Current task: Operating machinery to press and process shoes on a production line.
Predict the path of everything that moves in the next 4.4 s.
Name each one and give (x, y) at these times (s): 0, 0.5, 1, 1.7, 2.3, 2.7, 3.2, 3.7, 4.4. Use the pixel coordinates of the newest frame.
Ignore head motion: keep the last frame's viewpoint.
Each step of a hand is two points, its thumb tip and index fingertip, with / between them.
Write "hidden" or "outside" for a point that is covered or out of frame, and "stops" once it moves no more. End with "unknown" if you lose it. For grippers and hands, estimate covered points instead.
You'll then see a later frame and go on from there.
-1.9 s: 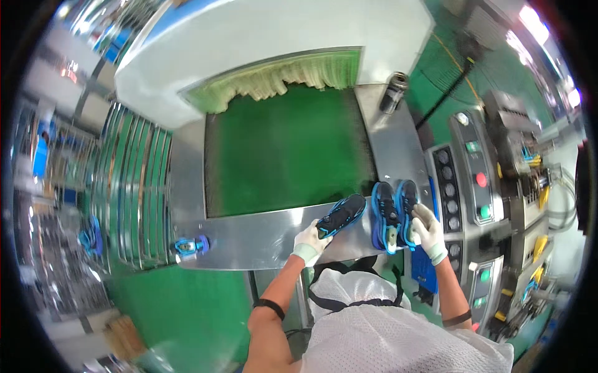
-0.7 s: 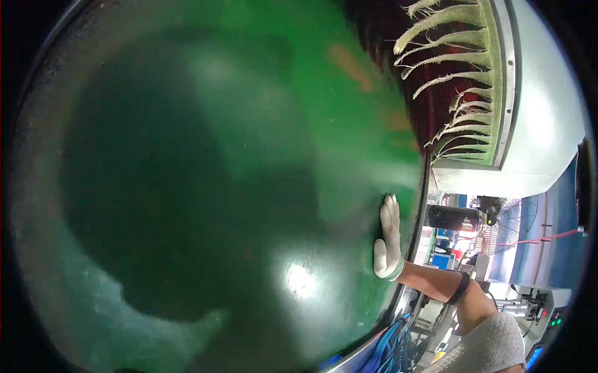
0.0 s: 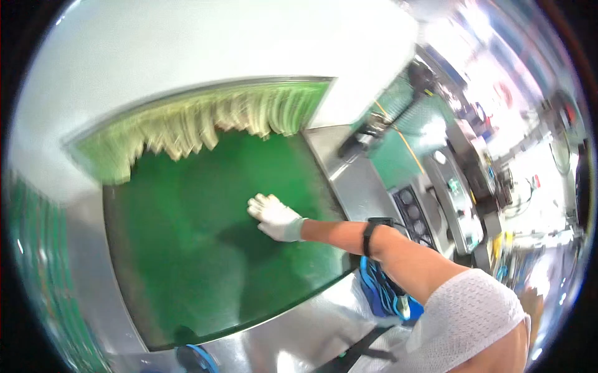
black and blue sneaker: (196, 360) (254, 339) (314, 305) (306, 314) (308, 304) (318, 302) (316, 301) hidden hidden
left hand: outside outside (318, 306)/(301, 300) (319, 315)/(300, 303) (320, 329)/(288, 317) (318, 326)/(310, 318) (317, 324)/(300, 316) (351, 311)/(310, 307) (354, 304)/(319, 291)
right hand: (264, 227)/(253, 210) (432, 287)/(421, 259) (487, 254)/(484, 239) (476, 258)/(471, 247) (450, 271)/(443, 261) (450, 265)/(444, 255) (500, 218)/(495, 207) (505, 182)/(502, 176) unknown

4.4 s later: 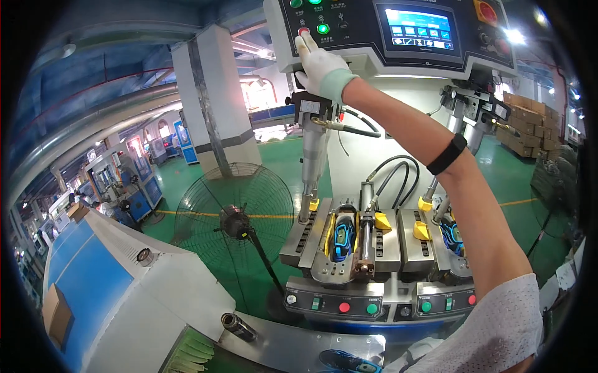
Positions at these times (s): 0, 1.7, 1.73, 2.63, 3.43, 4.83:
black and blue sneaker: (342, 239) (336, 240) (338, 239) (495, 363) hidden hidden
right hand: (301, 72)/(303, 40) (339, 229)/(337, 230) (342, 227)/(339, 229) outside/(490, 371) unknown

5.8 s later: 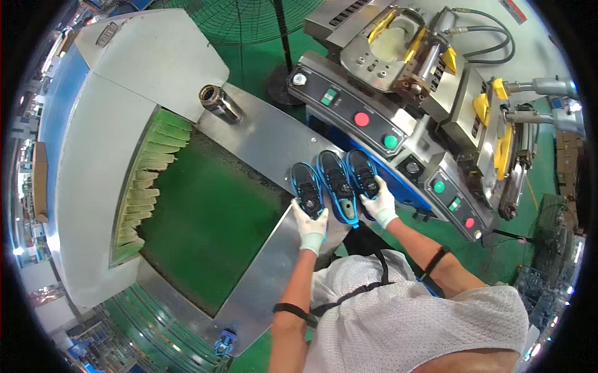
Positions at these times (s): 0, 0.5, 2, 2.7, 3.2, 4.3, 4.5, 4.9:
black and blue sneaker: (306, 190) (290, 147) (260, 146) stops
black and blue sneaker: (337, 186) (312, 163) (279, 156) stops
black and blue sneaker: (363, 175) (332, 185) (299, 180) stops
steel thermos lid cup: (107, 35) (107, 35) (110, 36) (82, 137) hidden hidden hidden hidden
left hand: (323, 212)/(294, 198) (291, 171)/(274, 152) (295, 265)/(295, 264) (297, 265)/(297, 265) (296, 277)/(293, 278) (236, 246)/(231, 244) (225, 239)/(219, 238) (194, 233)/(188, 232)
right hand: (361, 197)/(377, 176) (316, 199)/(325, 190) (106, 49)/(116, 18) (97, 148)/(77, 112) (74, 274)/(73, 241) unknown

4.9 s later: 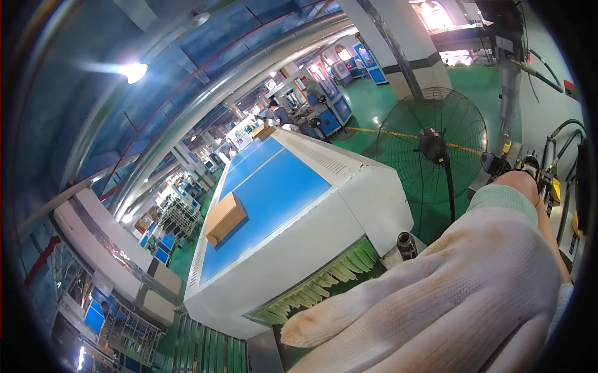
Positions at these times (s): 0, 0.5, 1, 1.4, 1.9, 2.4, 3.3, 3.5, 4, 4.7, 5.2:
steel thermos lid cup: hidden (360, 195) (351, 163) stops
black steel thermos bottle: (407, 246) (407, 246) (407, 246) (407, 246) (407, 246) (403, 245) (377, 146) stops
left hand: (346, 329)/(339, 327) (377, 365)/(377, 364) (260, 230)/(253, 225) (265, 226)/(264, 224) (260, 227)/(259, 225) (262, 228)/(261, 226) (268, 229)/(266, 225) (271, 227)/(269, 224) stops
right hand: (328, 318)/(305, 273) (377, 211)/(353, 175) (348, 171)/(354, 151) (352, 169)/(355, 146) (402, 260)/(414, 231) (398, 256)/(407, 235) (368, 153)/(366, 125) (367, 151)/(365, 125) (368, 157)/(361, 132) stops

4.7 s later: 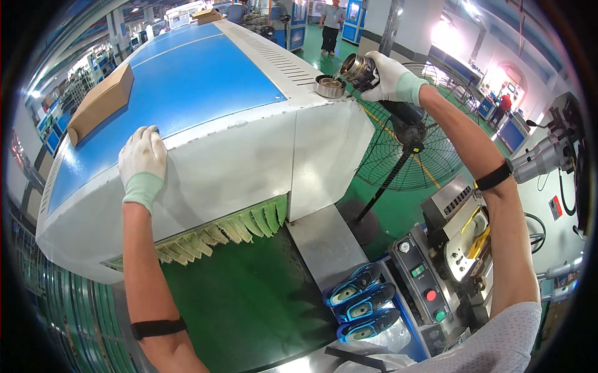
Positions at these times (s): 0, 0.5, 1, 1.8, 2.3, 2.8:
black steel thermos bottle: (383, 90) (385, 89) (388, 95) (353, 216) (354, 225) (355, 232)
left hand: (152, 135)/(153, 130) (154, 135)/(153, 128) (152, 136)/(153, 130) (137, 131)/(139, 123) (137, 128)/(139, 121) (163, 182)/(150, 157)
right hand: (365, 96)/(367, 60) (368, 94)/(370, 59) (373, 93)/(386, 65) (340, 227)/(359, 205) (340, 236)/(360, 215) (369, 274)/(387, 250)

